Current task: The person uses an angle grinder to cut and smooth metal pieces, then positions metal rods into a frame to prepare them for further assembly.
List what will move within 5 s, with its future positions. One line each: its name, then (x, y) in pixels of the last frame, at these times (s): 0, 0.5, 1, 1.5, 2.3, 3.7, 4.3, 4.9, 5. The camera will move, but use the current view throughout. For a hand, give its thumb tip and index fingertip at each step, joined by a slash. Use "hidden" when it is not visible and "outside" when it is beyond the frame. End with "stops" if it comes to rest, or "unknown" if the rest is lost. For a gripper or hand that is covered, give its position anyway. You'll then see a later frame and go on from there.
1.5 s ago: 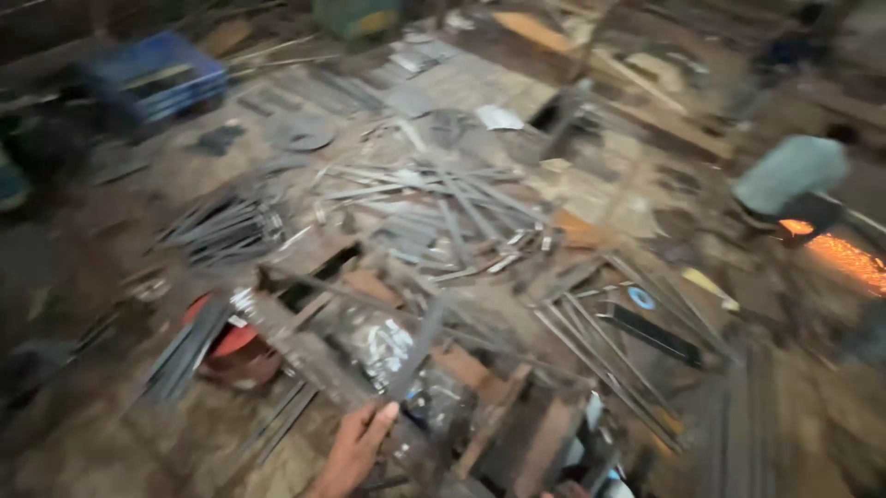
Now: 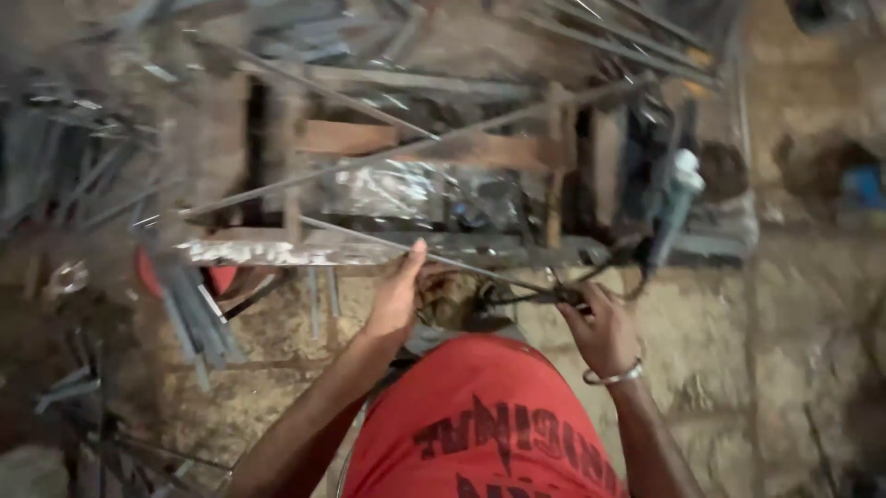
short thin metal rod: (435, 257) (492, 197) (504, 192) (510, 189) (531, 211) (539, 203) (517, 197) stops
left hand: (416, 245)/(440, 250) (486, 188)/(504, 200) (498, 182)/(509, 191) (501, 176)/(509, 184) (486, 181)/(491, 196) (496, 166)/(506, 185) (490, 169)/(496, 193) stops
right hand: (560, 304)/(569, 291) (625, 239)/(636, 226) (617, 234)/(626, 226) (613, 238)/(615, 232) (655, 264)/(654, 250) (509, 148)/(515, 131) (449, 150)/(455, 145) (450, 159)/(460, 151) (451, 157)/(460, 147)

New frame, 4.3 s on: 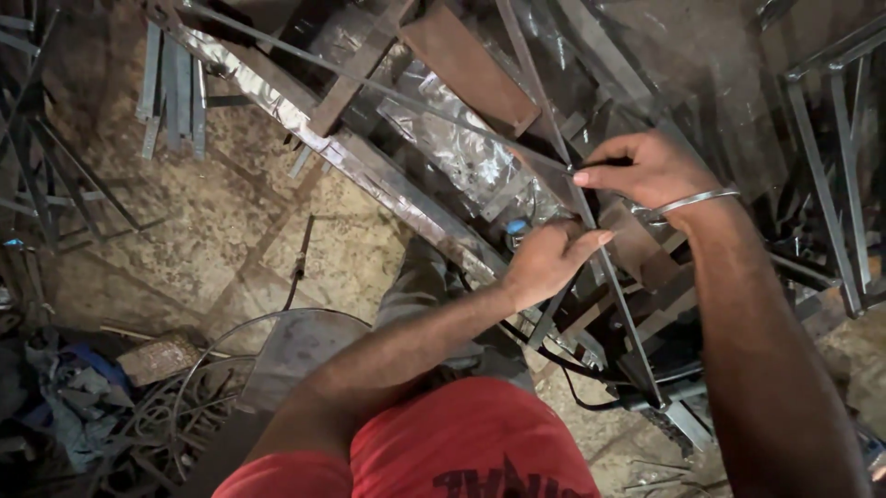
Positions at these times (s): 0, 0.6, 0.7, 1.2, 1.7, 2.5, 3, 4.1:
short thin metal rod: (615, 286) (614, 292) (614, 291) (614, 289) (613, 289) (618, 295) (606, 264) (632, 316)
left hand: (608, 235)/(585, 252) (604, 239)/(581, 254) (605, 240)/(581, 255) (603, 238)/(586, 254) (605, 238)/(585, 256) (609, 244)/(589, 256) (600, 248)/(579, 258) (608, 292)/(606, 267)
right hand: (580, 182)/(584, 171) (571, 191)/(580, 178) (574, 189)/(584, 172) (571, 192)/(584, 172) (570, 193)/(585, 179) (576, 197)/(588, 179) (584, 276)/(643, 215) (523, 260)/(613, 195)

